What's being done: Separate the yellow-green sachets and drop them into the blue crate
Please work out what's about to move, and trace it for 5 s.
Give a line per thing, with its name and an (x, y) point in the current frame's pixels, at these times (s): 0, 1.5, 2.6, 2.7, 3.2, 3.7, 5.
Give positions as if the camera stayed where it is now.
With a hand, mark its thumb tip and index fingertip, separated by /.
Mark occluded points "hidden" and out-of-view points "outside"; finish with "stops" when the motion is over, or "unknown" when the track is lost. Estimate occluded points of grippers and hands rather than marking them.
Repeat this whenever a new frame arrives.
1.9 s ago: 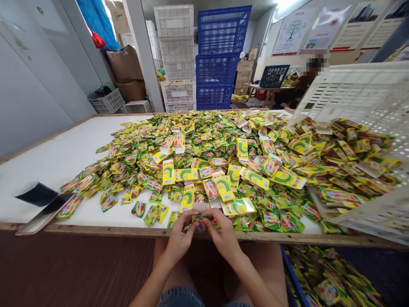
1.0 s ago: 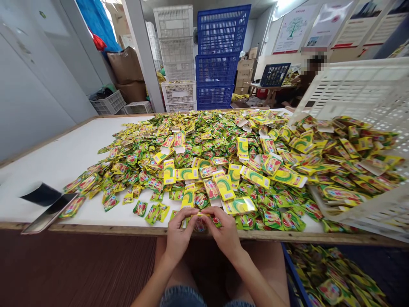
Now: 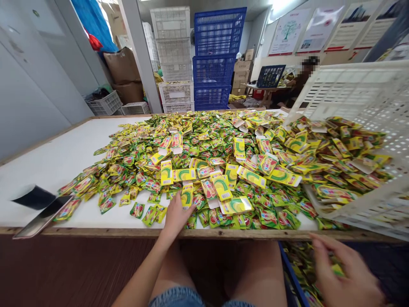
yellow-green carton: (187, 196) (174, 220) (184, 234) (183, 233) (189, 238) (194, 237) (204, 231)
bunch of yellow-green sachets: hidden (196, 210) (196, 212) (198, 212) (208, 218) (204, 223) (211, 224)
left hand: (192, 204)/(182, 192) (182, 216)/(181, 209) (190, 228)/(187, 219) (190, 228)/(187, 219) (197, 235)/(194, 228) (205, 245)/(203, 239) (215, 238)/(214, 237)

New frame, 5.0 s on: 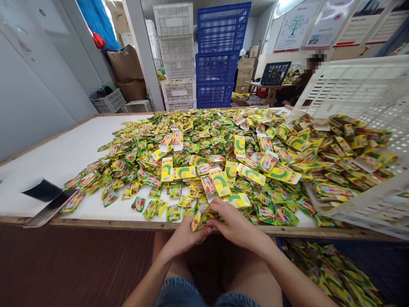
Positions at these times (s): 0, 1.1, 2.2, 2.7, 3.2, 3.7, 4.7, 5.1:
yellow-green carton: (201, 223) (198, 213) (194, 210) (193, 212) (194, 216) (195, 214) hidden hidden
yellow-green carton: (167, 170) (167, 170) (167, 170) (167, 170) (167, 170) (167, 170) (167, 166) (152, 164)
bunch of yellow-green sachets: (207, 217) (200, 209) hidden hidden hidden hidden hidden hidden
left hand: (211, 230)/(210, 229) (210, 218)/(208, 213) (199, 214)/(191, 198) (188, 210)/(187, 199) (190, 214)/(192, 210) (191, 208)/(192, 205) (176, 180)/(173, 166) (150, 176)/(150, 177)
right hand: (210, 221)/(206, 218) (205, 209)/(204, 206) (203, 212)/(202, 204) (202, 211)/(199, 202) (199, 215)/(197, 211) (199, 208)/(196, 207) (279, 240)/(276, 228) (200, 214)/(195, 211)

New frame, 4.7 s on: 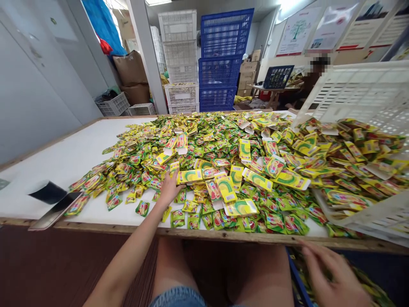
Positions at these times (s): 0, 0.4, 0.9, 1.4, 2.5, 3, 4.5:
yellow-green carton: (173, 171) (158, 169) (178, 194) (179, 192) (154, 222) (163, 207) (193, 226)
yellow-green carton: (190, 176) (197, 179) stops
left hand: (181, 184)/(177, 170) (156, 181)/(155, 181) (176, 201)/(177, 194) (182, 198)/(172, 187) (161, 208)/(164, 202) (172, 199)/(174, 195) (208, 226)/(204, 220)
right hand: (293, 252)/(288, 239) (208, 221)/(201, 218) (187, 196)/(195, 187) (215, 176)/(227, 172) (192, 210)/(193, 202) (191, 206)/(192, 202) (201, 215)/(194, 206)

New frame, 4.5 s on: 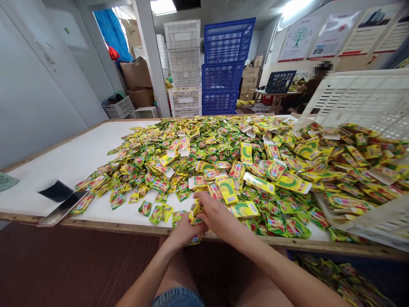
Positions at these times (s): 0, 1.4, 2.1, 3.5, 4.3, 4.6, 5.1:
yellow-green carton: (196, 223) (204, 217) (204, 216) (291, 225) hidden hidden hidden
yellow-green carton: hidden hidden hidden hidden (192, 213) (149, 222) (146, 219)
left hand: (209, 225)/(206, 219) (212, 219)/(209, 213) (200, 214)/(199, 203) (189, 219)/(191, 212) (183, 219)/(184, 208) (153, 220)/(157, 212) (151, 217)/(151, 210)
right hand: (203, 214)/(197, 205) (210, 217)/(208, 213) (213, 211)/(210, 203) (294, 224)/(291, 217) (204, 218)/(201, 210) (182, 212)/(180, 212) (161, 212)/(164, 205)

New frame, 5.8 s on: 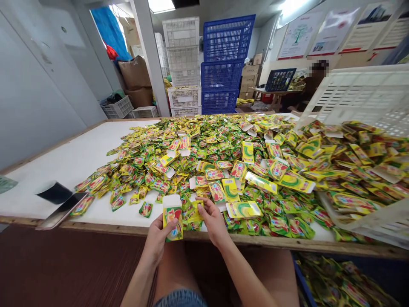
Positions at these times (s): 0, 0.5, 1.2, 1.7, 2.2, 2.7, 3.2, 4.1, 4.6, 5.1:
yellow-green carton: (173, 221) (183, 229) (192, 231) (190, 238) (198, 233) (204, 235) (207, 235) (208, 221) stops
bunch of yellow-green sachets: (195, 210) (202, 208) (206, 208) (213, 210) (204, 223) (207, 218) (212, 217) (210, 214) hidden hidden
left hand: (177, 219)/(177, 211) (188, 227)/(186, 217) (198, 229)/(194, 218) (200, 235)/(199, 226) (212, 241)/(209, 230) (219, 239)/(213, 230) (220, 238)/(216, 230) (221, 225)/(220, 215) (216, 220)/(212, 211) unknown
right hand: (199, 205)/(197, 200) (208, 206)/(210, 205) (204, 210)/(203, 205) (215, 211)/(214, 202) (214, 227)/(204, 225) (210, 219)/(208, 213) (213, 224)/(214, 217) (213, 216)/(211, 212) (216, 217)/(214, 209) (215, 216)/(212, 214)

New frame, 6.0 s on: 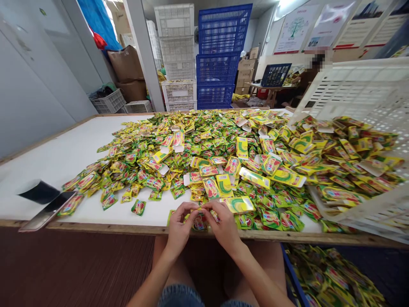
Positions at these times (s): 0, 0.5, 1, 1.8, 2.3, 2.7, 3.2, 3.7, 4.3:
yellow-green carton: (161, 154) (161, 154) (168, 163) (153, 177) (134, 193) (144, 204) (158, 214) (187, 247) (186, 242)
bunch of yellow-green sachets: hidden hidden hidden hidden (156, 205) (170, 203) (190, 205) (204, 229) (214, 227)
left hand: (196, 214)/(197, 210) (175, 204)/(176, 195) (167, 178)/(162, 169) (160, 182)/(158, 174) (142, 187)/(144, 186) (148, 203)/(154, 198) (158, 213)/(166, 210) (193, 249)/(199, 225) (194, 243)/(196, 234)

